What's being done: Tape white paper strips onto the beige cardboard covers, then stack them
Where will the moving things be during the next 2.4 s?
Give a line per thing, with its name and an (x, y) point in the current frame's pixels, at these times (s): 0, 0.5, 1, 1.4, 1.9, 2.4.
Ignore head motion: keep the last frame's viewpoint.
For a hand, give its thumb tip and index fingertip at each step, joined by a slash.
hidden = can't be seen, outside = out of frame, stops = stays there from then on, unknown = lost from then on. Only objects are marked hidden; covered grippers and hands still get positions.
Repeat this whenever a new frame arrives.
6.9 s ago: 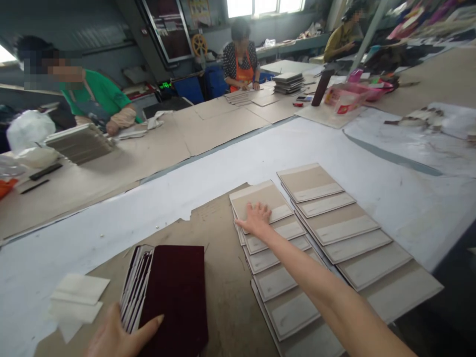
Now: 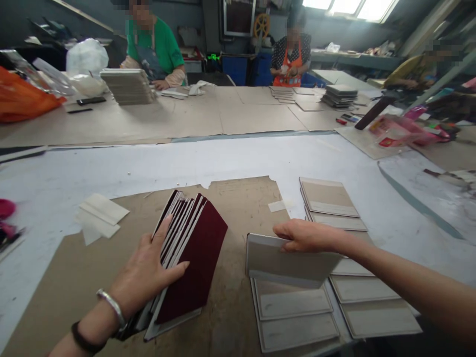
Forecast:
bundle of maroon and beige covers: (178, 263) (175, 262) (187, 263) (188, 264) (184, 269) (195, 267)
beige cover with white strips: (290, 260) (193, 307) (213, 276) (218, 271) (205, 295) hidden
beige cover with white strips: (292, 297) (292, 297) (292, 297) (296, 287) (225, 286) (213, 273)
beige cover with white strips: (299, 331) (299, 331) (299, 331) (299, 331) (299, 331) (290, 305)
left hand: (184, 256)/(166, 218) (185, 251)/(168, 219) (188, 259)/(173, 222) (188, 261)/(174, 222) (202, 263)/(181, 223) (201, 264)/(185, 224)
right hand: (286, 248)/(285, 244) (194, 276)/(201, 278) (243, 239)/(243, 228) (290, 264)/(286, 251) (224, 252)/(226, 269) (288, 284)/(284, 258)

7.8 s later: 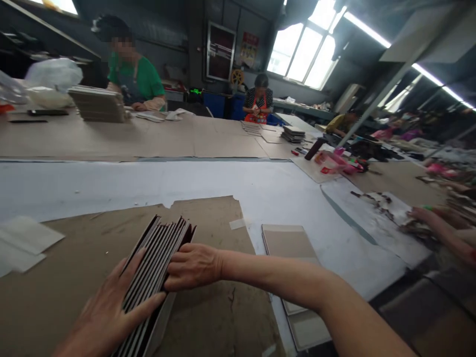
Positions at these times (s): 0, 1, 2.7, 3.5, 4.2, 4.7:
bundle of maroon and beige covers: (152, 283) (163, 285) (164, 290) hidden hidden hidden
beige cover with white strips: (290, 253) (297, 239) (180, 296) hidden hidden hidden
beige cover with white strips: (299, 306) (299, 306) (297, 269) (176, 282) hidden hidden
beige cover with white strips: (311, 330) (311, 330) (311, 330) (311, 330) (291, 283) (290, 285)
left hand: (156, 289)/(141, 254) (149, 300)/(148, 261) (152, 299)/(146, 263) unknown
right hand: (166, 283)/(173, 281) (292, 237)/(290, 235) (281, 245)/(280, 240) (171, 316)/(166, 309) (284, 262)/(282, 246) (293, 267)/(289, 261)

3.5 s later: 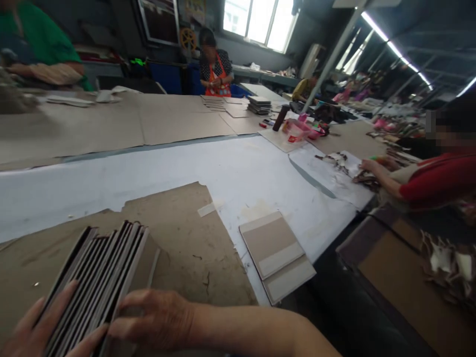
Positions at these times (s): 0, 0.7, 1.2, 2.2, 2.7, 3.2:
bundle of maroon and beige covers: hidden hidden hidden (99, 307) (111, 301) (121, 295)
beige cover with white strips: (271, 243) (272, 239) (262, 245) (180, 292) (142, 294) (152, 282)
beige cover with white strips: (288, 280) (288, 280) (288, 280) (288, 280) (288, 280) (281, 260)
right hand: (116, 336)/(113, 329) (257, 234)/(255, 220) (259, 240)/(255, 235) (193, 255)/(192, 252) (135, 276)/(142, 275) (265, 249)/(258, 240)

